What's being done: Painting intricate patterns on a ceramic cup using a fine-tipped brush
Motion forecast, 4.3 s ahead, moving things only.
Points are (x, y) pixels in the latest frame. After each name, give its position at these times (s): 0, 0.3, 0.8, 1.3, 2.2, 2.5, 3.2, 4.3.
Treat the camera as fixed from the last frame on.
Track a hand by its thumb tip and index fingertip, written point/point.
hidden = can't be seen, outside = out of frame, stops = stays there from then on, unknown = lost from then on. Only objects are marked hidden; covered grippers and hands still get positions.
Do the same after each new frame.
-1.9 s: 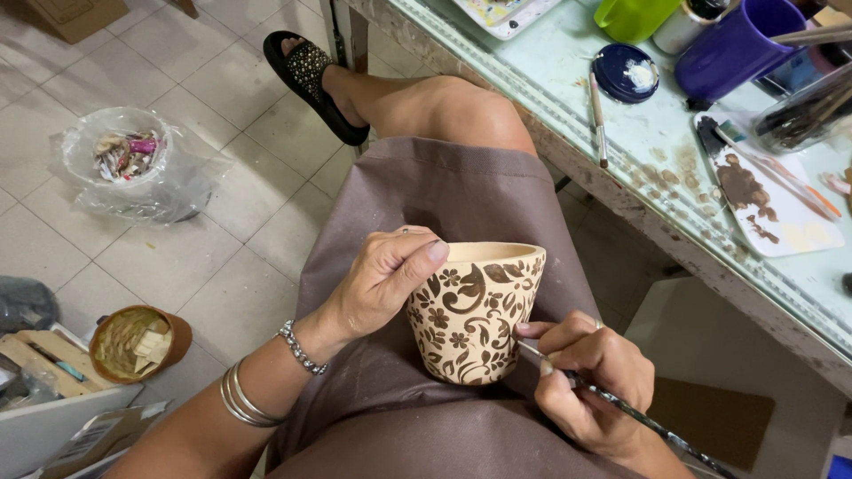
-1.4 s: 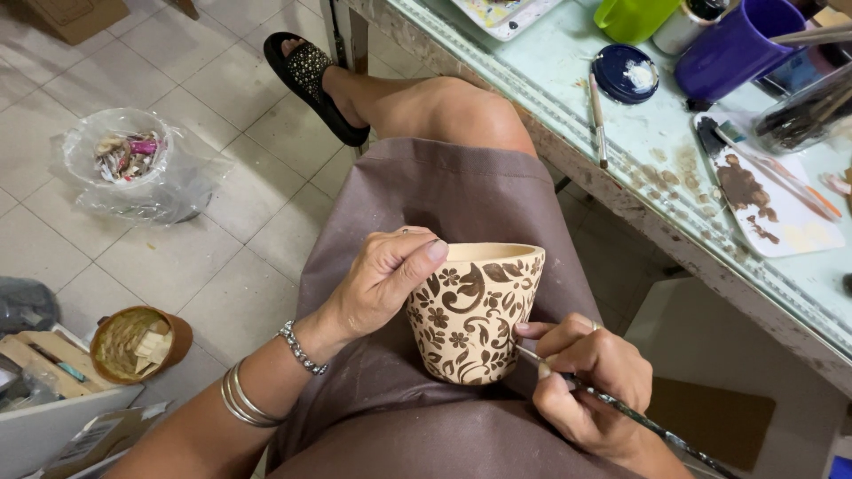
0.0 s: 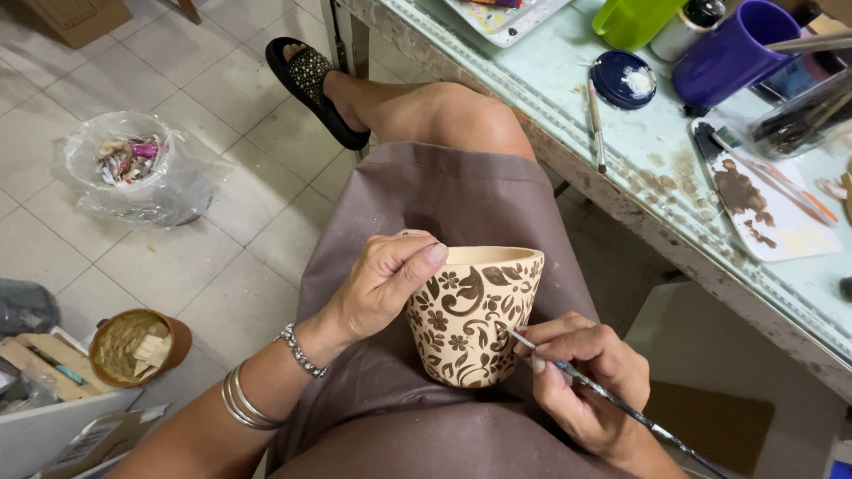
dark paint-speckled fine-tipped brush: (626, 408) (626, 407) (627, 408) (631, 413) (633, 413) (642, 403) (636, 394) (633, 398)
right hand: (537, 358)/(544, 360) (541, 357)/(548, 357) (542, 357)/(553, 364) (540, 363)/(551, 371) (544, 364)/(552, 367) (569, 361)/(575, 359) (555, 345)/(567, 342) (543, 349)/(553, 347)

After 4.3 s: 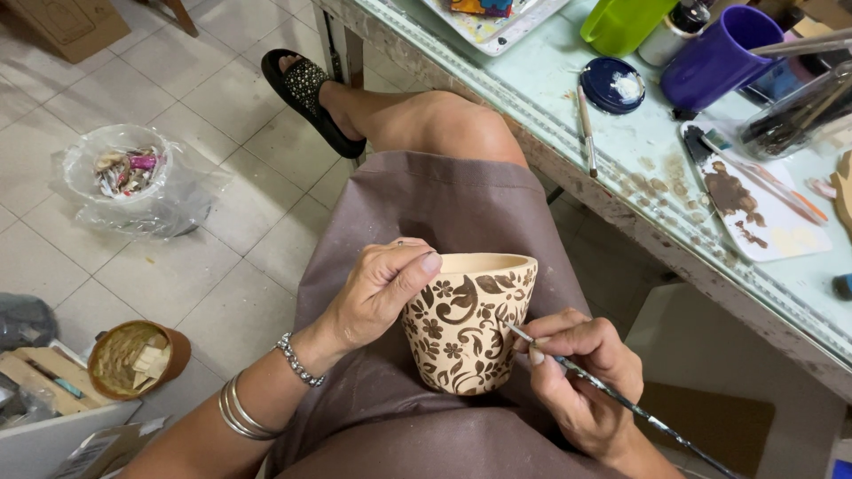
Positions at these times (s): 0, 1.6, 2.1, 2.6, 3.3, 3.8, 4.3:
cream ceramic cup with brown floral pattern: (466, 323) (472, 315) (477, 318) (456, 305) (412, 304) (459, 311) (467, 306)
dark paint-speckled fine-tipped brush: (626, 402) hidden hidden hidden outside (807, 256) hidden
left hand: (434, 260)/(405, 285) (423, 258)/(417, 291) (423, 259)/(420, 295) (396, 257)/(397, 283) (336, 275)/(339, 298) (406, 259)/(418, 280) (404, 240)/(415, 280)

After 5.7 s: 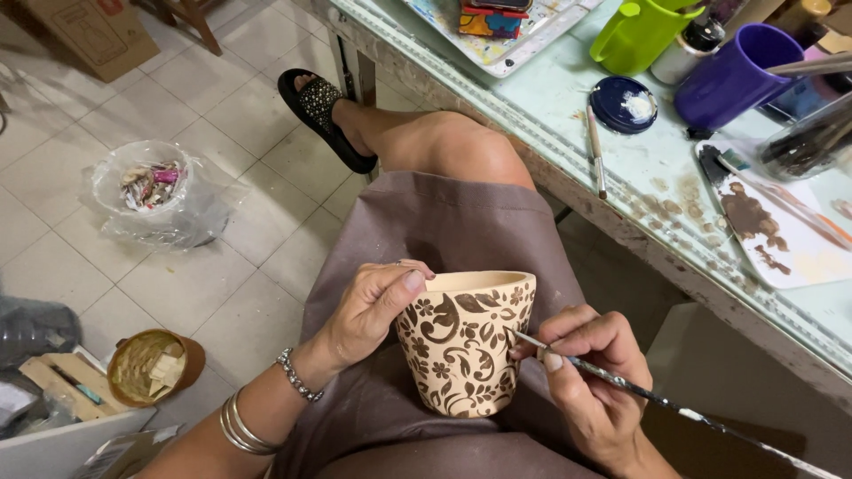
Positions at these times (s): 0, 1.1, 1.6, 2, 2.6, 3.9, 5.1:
dark paint-speckled fine-tipped brush: (666, 403) (672, 406) (673, 408) (680, 400) (680, 406) (680, 406) (731, 415)
right hand: (554, 355)/(562, 355) (557, 359)/(565, 360) (558, 364)/(566, 365) (563, 369)/(571, 369) (567, 352)/(572, 355) (561, 358)/(566, 360) (642, 366)/(652, 362)

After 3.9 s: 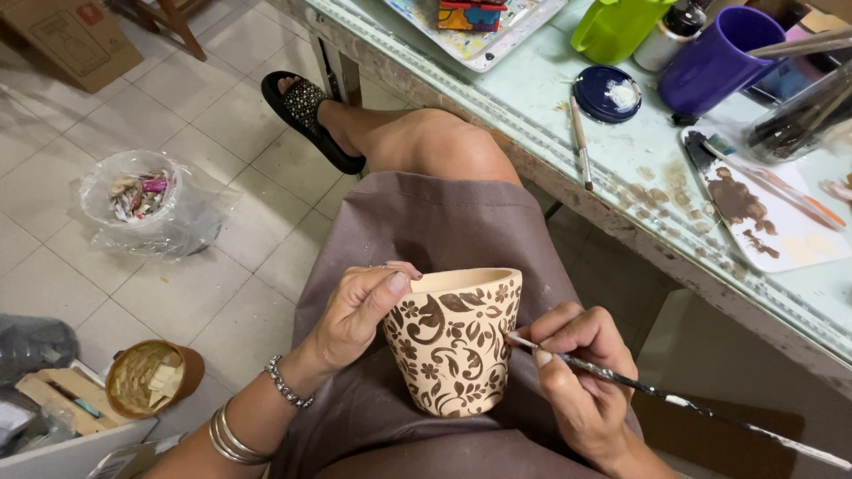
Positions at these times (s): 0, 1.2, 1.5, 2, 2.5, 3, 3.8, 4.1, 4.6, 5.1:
cream ceramic cup with brown floral pattern: (453, 342) (455, 341) (448, 334) (462, 333) (459, 327) (452, 329) (443, 322) (441, 322) (451, 338) (445, 339)
dark paint-speckled fine-tipped brush: (666, 397) (715, 403) (776, 370) outside (805, 247) outside outside outside outside hidden
left hand: (399, 277)/(402, 303) (397, 276)/(410, 294) (386, 284)/(402, 295) (404, 309)/(405, 329) (402, 303)/(399, 334) (392, 304)/(391, 331) (378, 299)/(374, 330) (378, 299)/(375, 328) (388, 298)/(384, 321) (398, 281)/(384, 315)
right hand: (546, 353)/(552, 355) (626, 358)/(636, 353) (700, 308)/(701, 303) (797, 270)/(796, 272) (738, 218)/(738, 222) (785, 221)/(790, 222) (820, 255)/(826, 259) (815, 253)/(818, 255) (810, 266)/(822, 264) unknown

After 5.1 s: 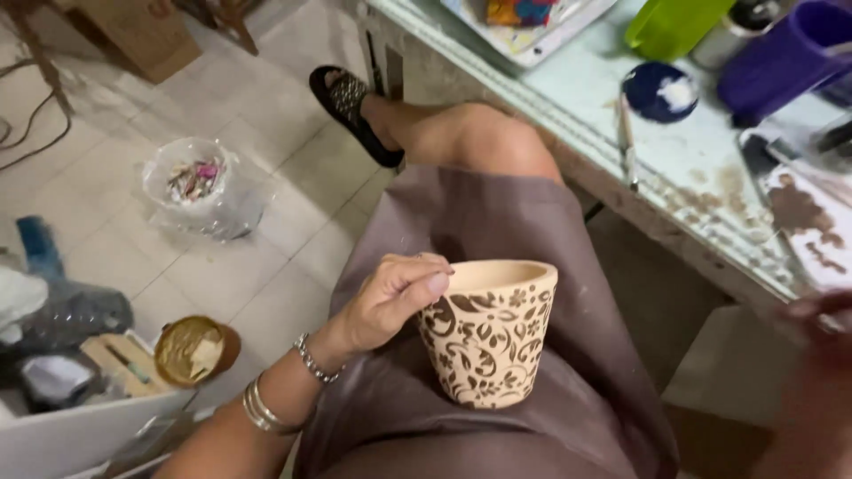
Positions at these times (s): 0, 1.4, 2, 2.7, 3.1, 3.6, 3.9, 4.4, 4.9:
left hand: (445, 272)/(428, 305) (448, 290)/(412, 308) stops

